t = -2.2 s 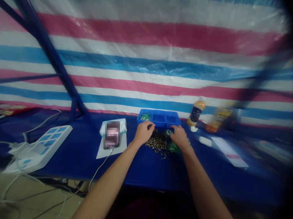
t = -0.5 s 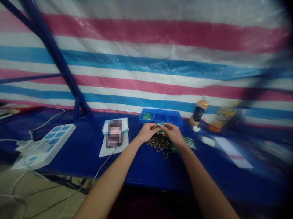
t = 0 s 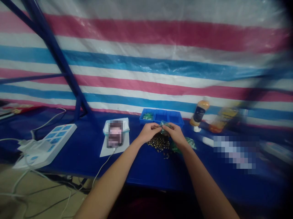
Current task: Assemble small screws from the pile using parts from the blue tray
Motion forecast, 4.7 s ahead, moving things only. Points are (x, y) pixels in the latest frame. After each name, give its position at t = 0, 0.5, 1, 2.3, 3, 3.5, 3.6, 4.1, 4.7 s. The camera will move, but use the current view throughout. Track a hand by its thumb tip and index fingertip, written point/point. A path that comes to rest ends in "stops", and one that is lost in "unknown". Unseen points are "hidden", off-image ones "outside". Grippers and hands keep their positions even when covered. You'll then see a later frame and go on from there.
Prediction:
small green plastic packet: (163, 127) (163, 128) (163, 127) (160, 118) (152, 116) (151, 114) (151, 114) (149, 116) (149, 116)
left hand: (162, 128)/(162, 129) (163, 128)/(162, 129) (163, 129)/(160, 133) (157, 120)/(157, 118) (150, 114)/(150, 116) (153, 115)/(152, 119) (153, 115)/(152, 119) (154, 119)/(157, 119) (156, 125)/(159, 125)
right hand: (164, 126)/(163, 127) (164, 126)/(162, 125) (163, 126)/(161, 126) (170, 121)/(167, 120) (171, 121)/(169, 121) (169, 122)/(168, 122) (168, 123)/(167, 123) (165, 133)/(167, 130) (172, 134)/(171, 129)

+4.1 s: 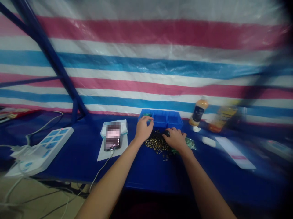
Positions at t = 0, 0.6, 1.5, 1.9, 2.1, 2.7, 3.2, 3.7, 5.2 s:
small green plastic packet: hidden (171, 133) (170, 129) (164, 127) (161, 126) (159, 126) (158, 126) (160, 125) (147, 116)
left hand: (152, 120)/(155, 120) (155, 127)/(158, 126) (157, 127)/(159, 127) (162, 128)/(162, 129) (161, 128)/(160, 131) (161, 128)/(160, 130) (161, 127)/(160, 129) (161, 126)/(159, 128) (146, 117)/(148, 115)
right hand: (164, 134)/(166, 131) (171, 134)/(170, 129) (170, 126)/(169, 122) (167, 124)/(169, 119) (165, 124)/(165, 121) (162, 127)/(161, 126) (162, 126)/(160, 127) (163, 124)/(162, 125) (172, 121)/(170, 122)

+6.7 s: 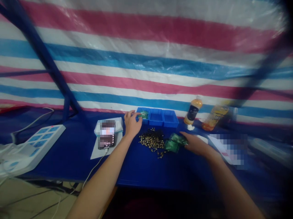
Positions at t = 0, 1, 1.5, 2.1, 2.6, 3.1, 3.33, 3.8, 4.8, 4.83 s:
small green plastic packet: hidden (184, 143) (161, 120) (157, 122) (154, 120) (152, 121) (152, 121) (155, 122) (144, 113) (144, 113)
left hand: (140, 117)/(141, 114) (150, 122)/(152, 121) (158, 124)/(158, 119) (157, 125)/(157, 125) (155, 123)/(155, 119) (157, 125)/(155, 123) (156, 124)/(154, 123) (155, 122)/(155, 122) (145, 113)/(143, 111) (146, 114)/(144, 112)

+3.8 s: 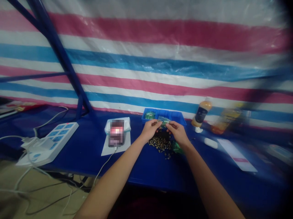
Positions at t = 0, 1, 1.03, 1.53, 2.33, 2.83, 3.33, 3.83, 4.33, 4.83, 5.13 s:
small green plastic packet: (163, 122) (151, 113) (151, 114) hidden hidden (150, 115) (150, 115) (150, 115) (150, 115) hidden hidden
small green plastic packet: hidden (180, 147) (180, 147) (178, 146) (181, 138) (169, 117) (166, 122) (166, 123) (167, 121) (153, 111) (151, 115)
left hand: (163, 122)/(163, 123) (153, 114)/(151, 112) (154, 115)/(151, 112) (160, 115)/(154, 115) (162, 114)/(154, 114) (164, 119)/(164, 118) (165, 126)/(163, 128) (165, 126)/(163, 129) (166, 126)/(163, 120) (153, 113)/(148, 108) (151, 116)/(148, 113)
right hand: (166, 125)/(167, 125) (173, 132)/(171, 131) (174, 135)/(172, 133) (184, 152)/(175, 144) (180, 138)/(175, 135) (171, 116)/(169, 120) (166, 124)/(166, 127) (166, 124)/(165, 127) (168, 122)/(166, 125) (180, 117)/(177, 117) (179, 117)/(176, 117)

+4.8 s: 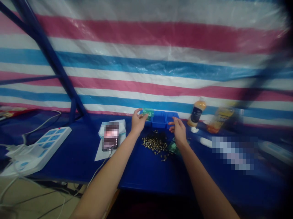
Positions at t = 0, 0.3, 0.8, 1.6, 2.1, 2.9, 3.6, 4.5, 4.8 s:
small green plastic packet: hidden hidden (185, 144) (168, 127) (159, 126) (160, 125) (159, 125) (147, 116) (146, 116)
left hand: (148, 115)/(143, 110) (146, 118)/(144, 115) (151, 124)/(149, 120) (161, 128)/(161, 123) (160, 128)/(159, 131) (159, 127)/(159, 127) (159, 127)/(159, 129) (148, 118)/(145, 115) (151, 123)/(150, 119)
right hand: (175, 118)/(172, 118) (174, 118)/(172, 118) (176, 137)/(176, 134) (172, 123)/(172, 119) (163, 126)/(162, 127) (162, 128)/(161, 127) (161, 127)/(161, 128) (171, 121)/(169, 121) (178, 138)/(175, 134)

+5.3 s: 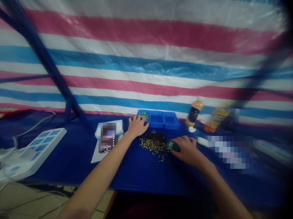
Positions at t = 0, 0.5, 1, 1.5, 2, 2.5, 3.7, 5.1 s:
small green plastic packet: (173, 146) (168, 122) (155, 125) (154, 127) (154, 127) (155, 125) hidden (143, 116)
small green plastic packet: hidden hidden (184, 144) (184, 144) (184, 144) (184, 144) (184, 144) (156, 125)
left hand: (149, 123)/(147, 119) (151, 115)/(150, 113) (156, 124)/(154, 127) (156, 126)/(155, 128) (156, 127)/(155, 128) (156, 127)/(156, 126) (148, 115)/(149, 116) (155, 126)/(154, 130)
right hand: (173, 150)/(170, 143) (166, 127)/(169, 113) (157, 124)/(157, 121) (157, 126)/(156, 126) (157, 126)/(156, 127) (159, 124)/(158, 123) (186, 137)/(185, 134) (156, 127)/(156, 126)

